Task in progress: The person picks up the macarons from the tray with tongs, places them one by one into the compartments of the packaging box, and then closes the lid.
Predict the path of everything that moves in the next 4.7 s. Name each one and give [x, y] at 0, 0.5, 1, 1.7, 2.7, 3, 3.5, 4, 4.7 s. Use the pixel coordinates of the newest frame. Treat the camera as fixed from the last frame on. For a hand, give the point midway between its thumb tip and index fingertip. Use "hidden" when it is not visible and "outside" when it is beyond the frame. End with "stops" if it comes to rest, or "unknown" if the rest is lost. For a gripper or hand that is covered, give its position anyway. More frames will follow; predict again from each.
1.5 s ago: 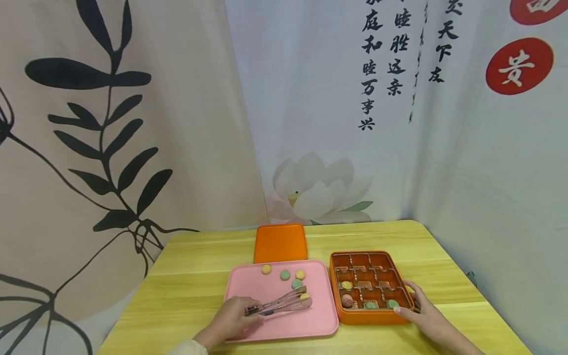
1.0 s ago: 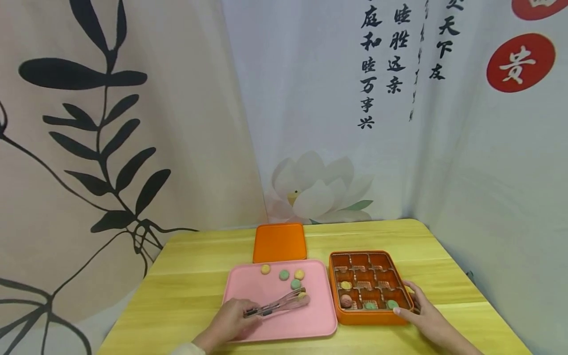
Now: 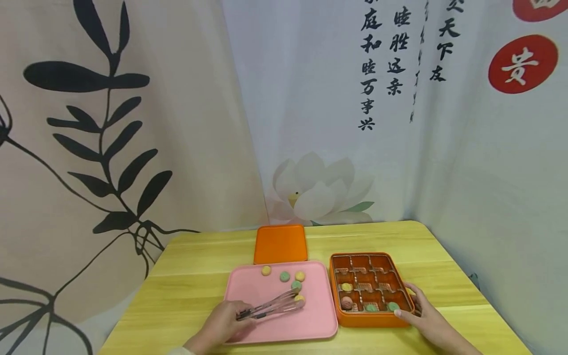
metal tongs: [272, 308] [271, 308] [270, 304] [297, 281] [333, 272] [321, 271] [298, 264] [270, 260] [239, 282]
yellow macaron: [299, 298] [297, 298] [296, 292] [322, 272] [365, 287] stops
left hand: [252, 318] [253, 318] [252, 315] [278, 293] [311, 282] [301, 282] [281, 275] [254, 270] [224, 291]

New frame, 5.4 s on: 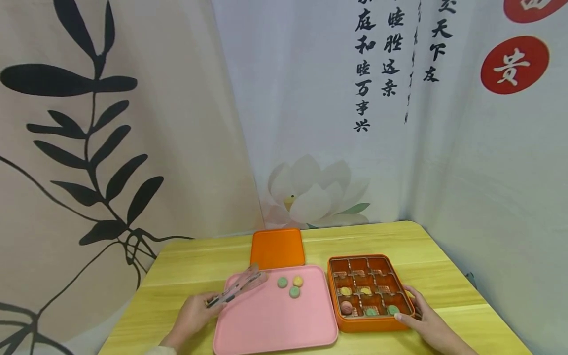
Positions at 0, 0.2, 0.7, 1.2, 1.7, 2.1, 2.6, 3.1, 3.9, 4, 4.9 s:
metal tongs: [236, 289] [237, 289] [239, 292] [238, 291] [237, 290] [233, 290] [234, 292] [233, 293] [228, 297] stops
left hand: [219, 300] [221, 300] [223, 302] [222, 302] [222, 301] [218, 302] [218, 305] [218, 305] [212, 310] stops

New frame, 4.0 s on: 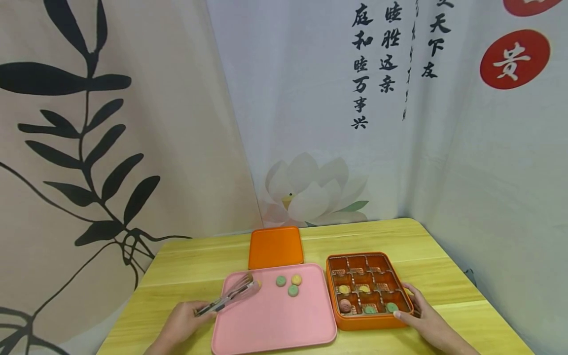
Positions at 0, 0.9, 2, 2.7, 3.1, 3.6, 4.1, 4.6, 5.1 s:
metal tongs: [226, 298] [228, 298] [274, 277] [348, 271] [351, 270] [328, 259] [285, 260] [259, 280] [262, 293]
yellow macaron: [258, 283] [254, 282] [298, 267] [373, 268] [384, 287] stops
left hand: [212, 310] [213, 311] [255, 289] [326, 280] [329, 279] [307, 269] [266, 271] [241, 290] [243, 302]

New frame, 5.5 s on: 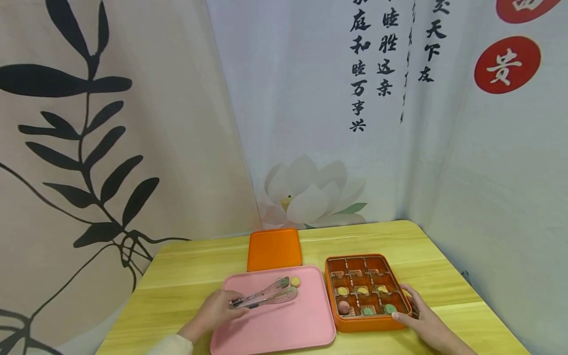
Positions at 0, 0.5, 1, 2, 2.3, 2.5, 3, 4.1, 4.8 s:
metal tongs: [263, 296] [263, 297] [263, 297] [262, 297] [261, 297] [260, 296] [269, 285] [309, 262] [289, 263]
green macaron: [292, 291] [292, 291] [292, 291] [289, 288] [288, 288] [287, 287] [294, 276] [337, 274] [337, 274]
left hand: [243, 306] [244, 307] [244, 308] [244, 308] [244, 308] [243, 307] [251, 296] [290, 274] [269, 275]

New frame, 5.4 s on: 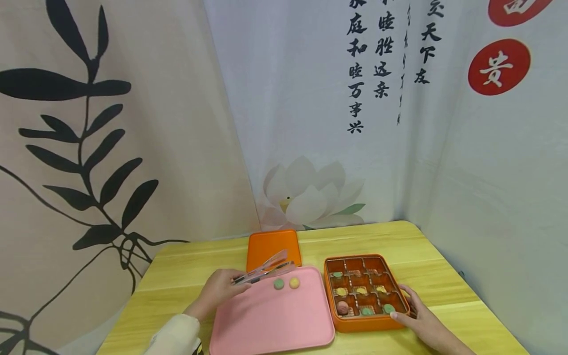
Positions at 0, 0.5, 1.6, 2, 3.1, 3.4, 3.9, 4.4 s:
metal tongs: [263, 272] [248, 280] [251, 292] [251, 292] [252, 291] [253, 288] [267, 275] [293, 269]
green macaron: [279, 284] [279, 284] [279, 284] [279, 284] [277, 280] [277, 278] [292, 263] [316, 261]
left hand: [246, 282] [231, 288] [233, 302] [234, 304] [234, 304] [235, 300] [250, 284] [273, 282]

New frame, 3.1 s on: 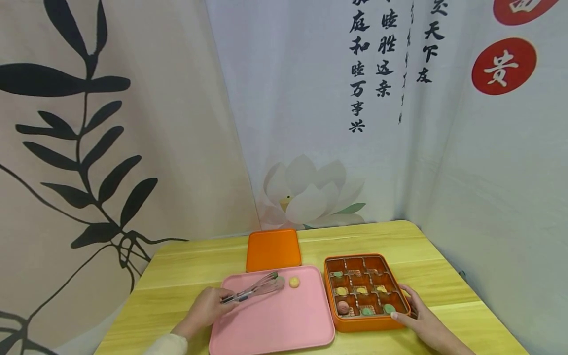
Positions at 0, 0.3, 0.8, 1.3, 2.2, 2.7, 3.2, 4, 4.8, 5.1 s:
metal tongs: [252, 291] [253, 287] [267, 274] [293, 269] [328, 264] [329, 264] [311, 265] [274, 284] [272, 295] [272, 298]
green macaron: [277, 280] [277, 278] [292, 263] [317, 261] [351, 259] [360, 278] stops
left hand: [233, 303] [235, 299] [250, 283] [273, 282] [306, 277] [309, 277] [292, 279] [260, 293] [254, 310] [253, 313]

